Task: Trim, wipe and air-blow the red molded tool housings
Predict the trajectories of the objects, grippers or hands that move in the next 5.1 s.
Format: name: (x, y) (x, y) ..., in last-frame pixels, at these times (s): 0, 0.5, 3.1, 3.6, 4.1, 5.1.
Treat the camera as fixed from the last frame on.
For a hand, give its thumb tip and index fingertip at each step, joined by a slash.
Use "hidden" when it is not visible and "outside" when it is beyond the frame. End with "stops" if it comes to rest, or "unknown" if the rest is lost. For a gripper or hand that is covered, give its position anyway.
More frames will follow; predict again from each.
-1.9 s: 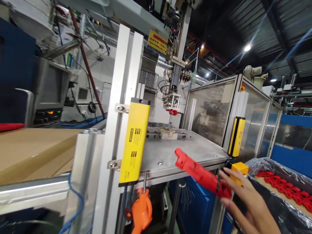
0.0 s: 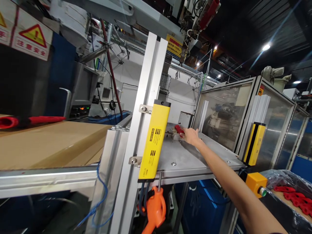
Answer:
red tool housing with black grip: (30, 121) (30, 121) outside hidden hidden hidden
left hand: (158, 189)/(163, 192) (150, 190)/(160, 190) unknown

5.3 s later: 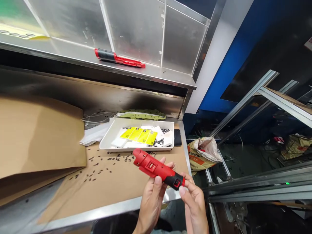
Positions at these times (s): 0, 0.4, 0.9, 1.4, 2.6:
red tool housing with black grip: (159, 170) (157, 166) (159, 157) (152, 158) (131, 147)
left hand: (159, 175)/(162, 161) (159, 172)/(164, 158) (162, 160)/(165, 150) (159, 160)/(160, 153) (125, 147)/(136, 141)
right hand: (179, 189)/(174, 181) (177, 179)/(172, 172) (177, 167)/(172, 164) (170, 156)/(166, 153) (168, 159)/(167, 159)

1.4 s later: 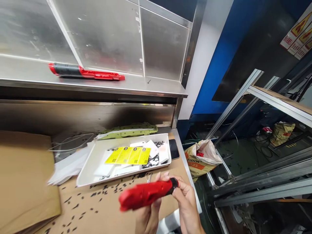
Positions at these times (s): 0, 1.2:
red tool housing with black grip: (149, 193) (120, 179)
left hand: (158, 195)/(158, 180) (112, 182)/(126, 171)
right hand: (171, 187)/(165, 181) (168, 179)/(166, 179)

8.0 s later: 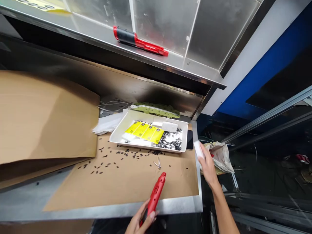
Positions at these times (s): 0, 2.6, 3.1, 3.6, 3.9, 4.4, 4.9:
red tool housing with black grip: (155, 197) (174, 179) (176, 177) (175, 178) (175, 179) (176, 176) (177, 176)
white wiping sponge: (199, 150) (190, 164) (174, 181) (192, 161) (192, 160) (178, 183) (176, 182)
left hand: (153, 207)/(154, 198) (169, 187)/(155, 172) (168, 187)/(154, 172) (169, 186)/(156, 172) (168, 187)/(155, 173) (167, 188)/(158, 175) unknown
right hand: (199, 154)/(198, 144) (184, 176)/(182, 168) (180, 177)/(179, 169) (186, 172)/(185, 164) (185, 173)/(183, 165) (185, 184)/(178, 174) (183, 185)/(177, 174)

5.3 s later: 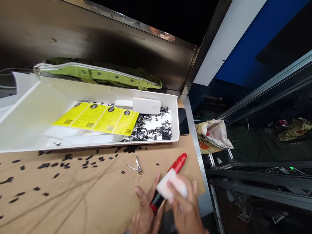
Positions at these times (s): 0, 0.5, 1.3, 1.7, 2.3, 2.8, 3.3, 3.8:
red tool housing with black grip: (171, 177) (173, 176) (168, 186) (167, 182) (166, 185) stops
white wiping sponge: (171, 185) (199, 160) (190, 171) (187, 154) (188, 168) (184, 163) (185, 167) (190, 173)
left hand: (159, 196)/(135, 187) (158, 192)/(166, 176) (166, 192)/(164, 181) stops
right hand: (183, 180)/(173, 167) (198, 167)/(194, 155) (189, 172)/(182, 160) (190, 169)/(183, 158) (189, 183)/(178, 172) (186, 180)/(176, 170) (188, 174)/(180, 163) (191, 171)/(187, 159)

